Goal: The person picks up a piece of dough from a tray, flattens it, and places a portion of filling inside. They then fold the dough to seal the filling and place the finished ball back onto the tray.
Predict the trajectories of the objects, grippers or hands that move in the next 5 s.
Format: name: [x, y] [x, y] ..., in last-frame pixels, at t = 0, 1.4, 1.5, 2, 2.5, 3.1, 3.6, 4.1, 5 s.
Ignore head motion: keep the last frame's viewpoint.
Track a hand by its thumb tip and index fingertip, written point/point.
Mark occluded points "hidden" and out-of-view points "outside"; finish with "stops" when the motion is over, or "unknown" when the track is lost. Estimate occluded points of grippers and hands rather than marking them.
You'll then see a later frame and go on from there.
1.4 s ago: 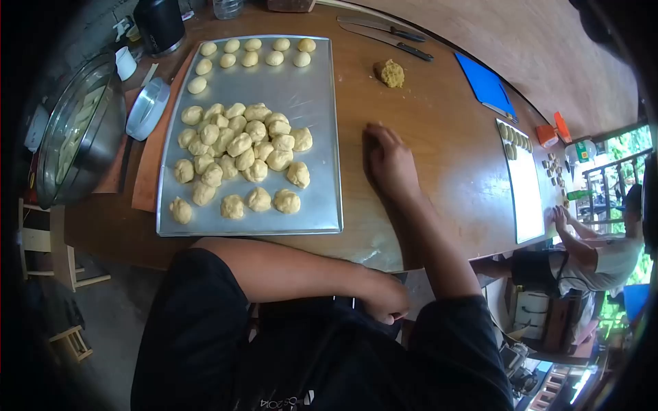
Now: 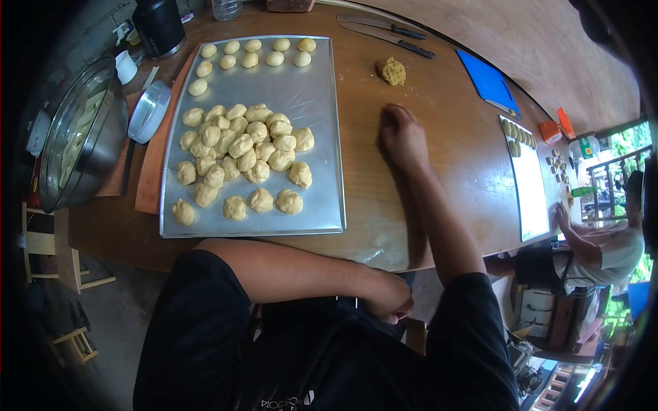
smooth round dough ball: hidden hidden hidden hidden hidden hidden [395, 147] [395, 147] [410, 134]
left hand: [393, 323]/[393, 316] [395, 322]/[394, 314] [393, 323]/[392, 316] [393, 322]/[392, 316] [394, 322]/[394, 315] [393, 322]/[393, 316] [395, 323]/[391, 315] [433, 310]/[433, 308] [397, 135]/[401, 127]
right hand: [397, 128]/[394, 111] [393, 143]/[388, 125] [391, 129]/[387, 111] [381, 142]/[376, 122] [386, 150]/[381, 132] [381, 127]/[377, 111] [407, 114]/[405, 102] [415, 141]/[409, 133] [409, 155]/[424, 126]

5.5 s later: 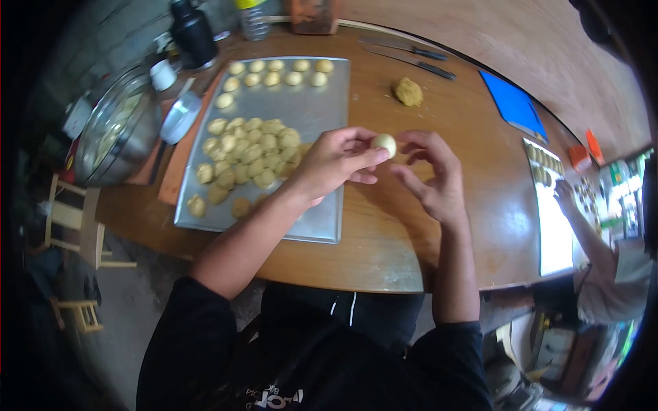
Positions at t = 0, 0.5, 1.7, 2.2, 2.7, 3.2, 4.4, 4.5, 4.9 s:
smooth round dough ball: [383, 146] [247, 91] stops
soft piece of pale dough: [305, 152] [305, 152] [305, 152] [305, 152] [305, 152] [305, 152] [301, 154] [303, 153] [325, 147]
left hand: [382, 152]/[382, 142] [248, 95]/[246, 86] [246, 100]/[245, 87] [244, 95]/[246, 84] [246, 90]/[248, 80] [406, 321]/[414, 313] [398, 315]/[396, 329] [401, 308]/[401, 324] [398, 317]/[388, 325]
right hand: [393, 168]/[401, 139] [407, 153]/[408, 135] [405, 154]/[405, 137] [405, 155]/[405, 139] [407, 155]/[406, 139] [406, 152]/[405, 138] [314, 162]/[312, 147] [323, 161]/[325, 147] [333, 155]/[332, 140]

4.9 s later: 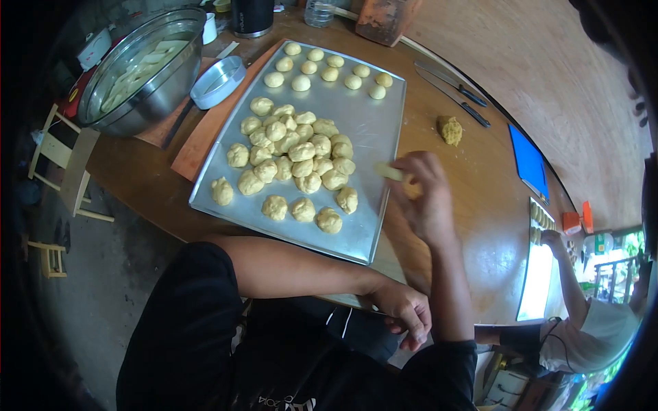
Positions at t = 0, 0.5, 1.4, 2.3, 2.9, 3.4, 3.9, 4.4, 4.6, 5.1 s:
soft piece of pale dough: [389, 172] [462, 174] [445, 190] [448, 194] [443, 197] [439, 196] [438, 184] [443, 197] [437, 200] [433, 190]
left hand: [422, 343]/[407, 349] [455, 188]/[449, 142] [446, 200]/[447, 182] [446, 203]/[444, 187] [448, 206]/[447, 183] [442, 191]/[436, 188] [440, 195]/[437, 161] [443, 204]/[443, 184] [446, 205]/[447, 189] [438, 185]/[437, 187]
right hand: [393, 182]/[398, 167] [454, 183]/[459, 162] [438, 202]/[443, 184] [458, 195]/[447, 187] [451, 195]/[440, 188] [437, 202]/[435, 189] [449, 194]/[446, 182] [455, 193]/[449, 187] [448, 195]/[445, 189] [459, 186]/[445, 181]

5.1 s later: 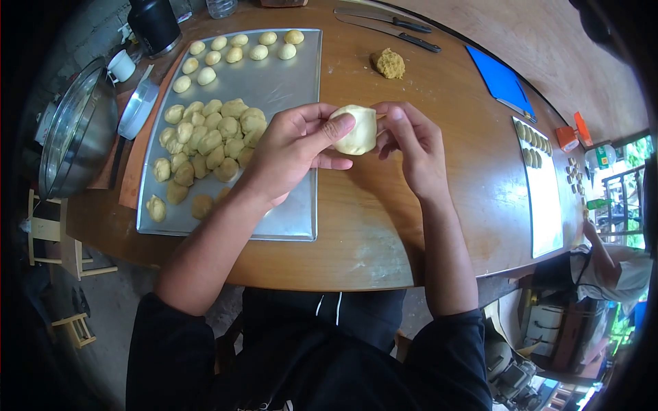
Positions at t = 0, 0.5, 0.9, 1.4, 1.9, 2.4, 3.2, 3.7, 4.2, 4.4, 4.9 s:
soft piece of pale dough: [354, 129] [350, 129] [350, 130] [348, 128] [347, 122] [350, 130] [342, 121] [351, 125] [354, 127] [359, 130] [347, 129]
small portion of yellow-brown filling: hidden hidden hidden [391, 67] [379, 95] [366, 105] [343, 121] [352, 124] [353, 129] stops
left hand: [349, 119]/[358, 123] [343, 116]/[355, 123] [343, 116]/[356, 123] [341, 115]/[355, 121] [336, 116]/[349, 117] [342, 117]/[354, 123] [326, 103]/[341, 112] [349, 123]/[357, 116] [352, 133]/[359, 115] [356, 143]/[363, 120] [341, 122]/[347, 115]
right hand: [387, 113]/[372, 114] [386, 67]/[400, 60] [385, 65]/[393, 63] [393, 62]/[398, 61] [383, 95]/[381, 86] [349, 133]/[367, 105] [384, 86]/[388, 89] [356, 127]/[361, 124] [368, 120]/[366, 123] [363, 125]/[365, 126] [359, 136]/[359, 128]

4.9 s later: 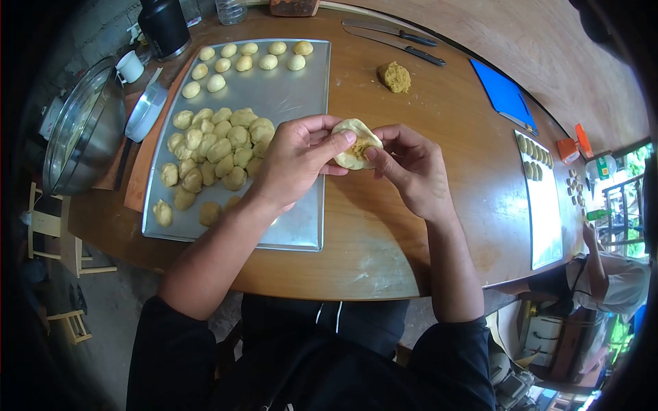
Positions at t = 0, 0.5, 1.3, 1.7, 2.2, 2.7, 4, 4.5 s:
soft piece of pale dough: [356, 144] [366, 150] [358, 149] [366, 144] [364, 141] [362, 139] [366, 139] [374, 139]
left hand: [351, 137]/[356, 129] [364, 142]/[370, 148] [354, 132]/[361, 138] [353, 132]/[365, 131] [355, 136]/[364, 128] [345, 140]/[361, 125] [356, 141]/[366, 127] [362, 148]/[362, 127]
right hand: [368, 151]/[367, 142] [371, 144]/[370, 146] [370, 150]/[368, 145] [368, 152]/[371, 140] [373, 143]/[374, 134] [370, 163]/[373, 129] [385, 138]/[383, 132] [363, 156]/[370, 124]

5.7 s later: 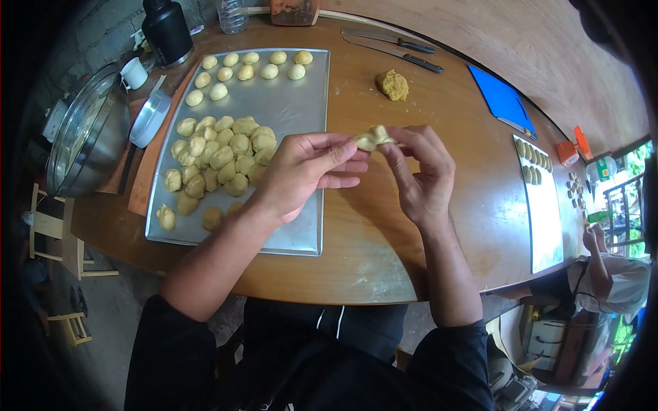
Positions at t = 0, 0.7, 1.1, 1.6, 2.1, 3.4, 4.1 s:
soft piece of pale dough: [372, 139] [354, 155] [348, 156] [350, 150] [373, 156] [364, 144] [366, 144]
left hand: [351, 149]/[362, 141] [346, 151]/[352, 137] [355, 166]/[359, 137] [353, 150]/[370, 150] [353, 135]/[374, 154] [353, 146]/[359, 117] [356, 152]/[367, 143]
right hand: [383, 147]/[385, 129] [354, 177]/[361, 141] [351, 185]/[351, 149] [356, 172]/[352, 139] [370, 164]/[372, 135] [367, 166]/[373, 134] [364, 164]/[372, 132]

